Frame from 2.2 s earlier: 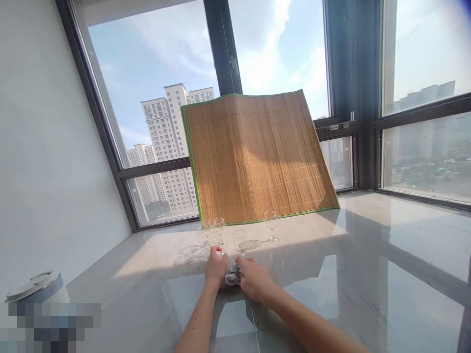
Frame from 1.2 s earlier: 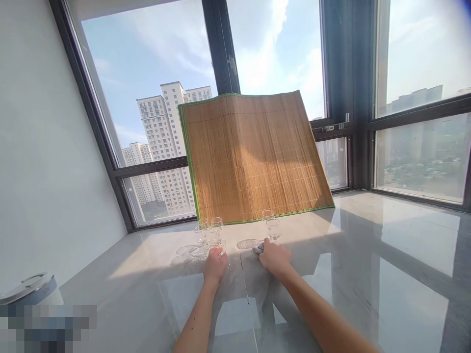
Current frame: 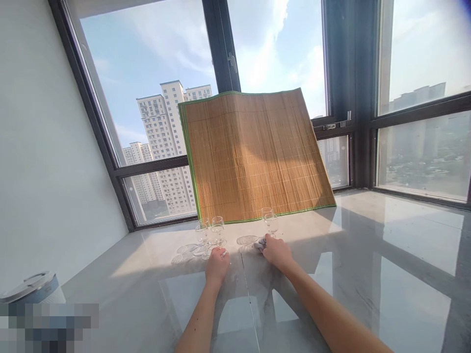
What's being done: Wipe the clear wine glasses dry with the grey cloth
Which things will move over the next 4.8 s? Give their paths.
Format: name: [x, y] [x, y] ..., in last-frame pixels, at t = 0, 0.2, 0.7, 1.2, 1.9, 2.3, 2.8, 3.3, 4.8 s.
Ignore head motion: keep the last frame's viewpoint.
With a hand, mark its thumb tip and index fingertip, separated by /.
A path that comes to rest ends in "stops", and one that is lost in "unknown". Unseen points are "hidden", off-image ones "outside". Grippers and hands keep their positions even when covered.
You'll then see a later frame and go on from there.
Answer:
grey cloth: [260, 245] [259, 245] [260, 244] [250, 247] [251, 243] [251, 242] [252, 241] [249, 247] [252, 241]
clear wine glass: [216, 238] [216, 238] [217, 239] [216, 239] [215, 239] [215, 239] [216, 239] [223, 239] [235, 247]
right hand: [270, 250]/[266, 244] [270, 250]/[267, 244] [270, 251]/[266, 244] [259, 250]/[256, 244] [259, 245]/[258, 243] [261, 245]/[259, 243] [261, 244]/[259, 243] [257, 251]/[253, 246] [256, 243]/[253, 231]

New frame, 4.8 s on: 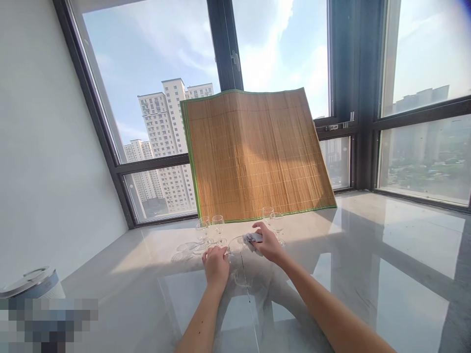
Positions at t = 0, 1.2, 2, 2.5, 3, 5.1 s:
grey cloth: [252, 240] [248, 247] [255, 233] [245, 245] [235, 275] [261, 256]
clear wine glass: [235, 246] [241, 252] [234, 237] [238, 251] [281, 233] [281, 233]
clear wine glass: [202, 235] [202, 235] [202, 235] [202, 235] [202, 235] [230, 240]
left hand: [224, 255]/[228, 250] [230, 258]/[235, 262] [232, 254]/[235, 258] [228, 261]/[235, 254] [203, 251]/[195, 243] [227, 250]/[230, 248]
right hand: [256, 242]/[253, 230] [252, 247]/[253, 234] [256, 230]/[261, 220] [248, 244]/[246, 233] [242, 274]/[230, 254] [264, 259]/[267, 253]

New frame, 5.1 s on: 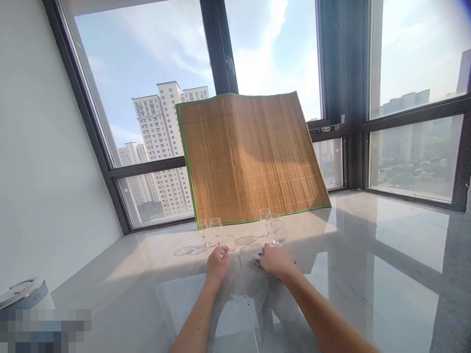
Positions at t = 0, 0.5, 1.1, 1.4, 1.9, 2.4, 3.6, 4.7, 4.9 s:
grey cloth: [260, 258] [246, 258] [244, 244] [250, 242] [254, 238] [245, 248] [246, 244] [229, 276] [225, 273]
clear wine glass: [228, 243] [223, 240] [237, 248] [239, 248] [234, 245] [237, 248] [237, 247] [226, 239] [226, 239]
right hand: [263, 261]/[266, 255] [256, 260]/[251, 241] [251, 249]/[244, 235] [253, 244]/[253, 230] [253, 239]/[257, 229] [246, 247]/[248, 234] [246, 243]/[252, 229] [234, 275]/[222, 267] [232, 275]/[221, 266]

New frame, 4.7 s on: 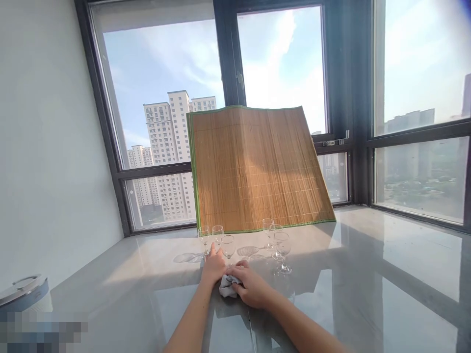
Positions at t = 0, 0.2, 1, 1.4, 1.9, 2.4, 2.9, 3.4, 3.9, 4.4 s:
grey cloth: [229, 285] [225, 282] [244, 255] [245, 256] [242, 257] [240, 260] [239, 262] [247, 249] stops
clear wine glass: [228, 248] [228, 248] [218, 245] [222, 249] [224, 249] [231, 257] [232, 250] [235, 249] [238, 254] [236, 255]
clear wine glass: [218, 235] [224, 234] [255, 229] stops
right hand: [234, 285]/[222, 275] [233, 284]/[221, 274] [251, 258]/[246, 253] [252, 256]/[247, 252] [252, 257]/[248, 254] [246, 269]/[243, 251] [244, 270]/[241, 245] [251, 256]/[252, 236] [255, 254]/[252, 237] [257, 257]/[253, 238]

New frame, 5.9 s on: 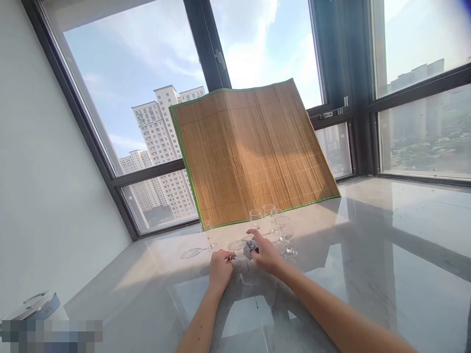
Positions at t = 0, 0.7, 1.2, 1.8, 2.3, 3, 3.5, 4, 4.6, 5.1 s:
grey cloth: [250, 248] [250, 248] [249, 250] [251, 243] [253, 244] [248, 248] [247, 253] [247, 250] [244, 255] [241, 263]
clear wine glass: [240, 249] [240, 250] [240, 250] [238, 250] [237, 250] [221, 236] [217, 238] [226, 239] [234, 245] [235, 238]
left hand: [228, 261]/[236, 257] [232, 262]/[235, 257] [230, 262]/[234, 261] [234, 259]/[234, 263] [238, 262]/[235, 268] [229, 244]/[231, 256] [229, 245]/[225, 259] [232, 251]/[231, 260] [235, 262]/[241, 261] [215, 252]/[213, 244]
right hand: [256, 253]/[247, 235] [254, 256]/[246, 237] [254, 254]/[246, 235] [254, 245]/[252, 231] [256, 242]/[254, 230] [251, 249]/[249, 235] [249, 252]/[246, 238] [250, 250]/[245, 236] [248, 255]/[238, 242] [248, 267]/[235, 254]

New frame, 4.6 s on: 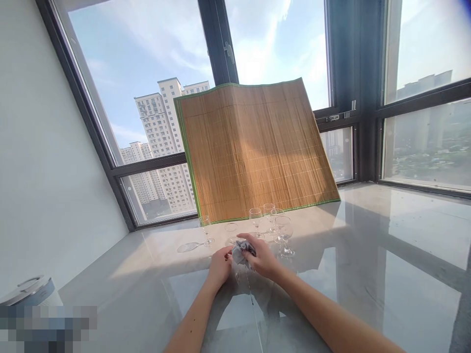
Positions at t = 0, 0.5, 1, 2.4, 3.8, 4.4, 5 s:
grey cloth: [242, 251] [238, 259] [230, 262] [248, 248] [244, 251] [240, 256] [240, 248]
clear wine glass: [205, 225] [205, 225] [205, 225] [210, 228] [215, 230] [222, 240] [231, 248]
left hand: [232, 258]/[238, 257] [213, 247]/[211, 239] [216, 243]/[213, 238] [217, 248]/[219, 245] [223, 251]/[225, 250] [230, 256]/[232, 268] [229, 250]/[228, 245]
right hand: [246, 251]/[237, 239] [245, 263]/[233, 250] [242, 266]/[230, 251] [260, 256]/[254, 245] [250, 260]/[245, 247] [246, 262]/[244, 242] [244, 253]/[245, 232]

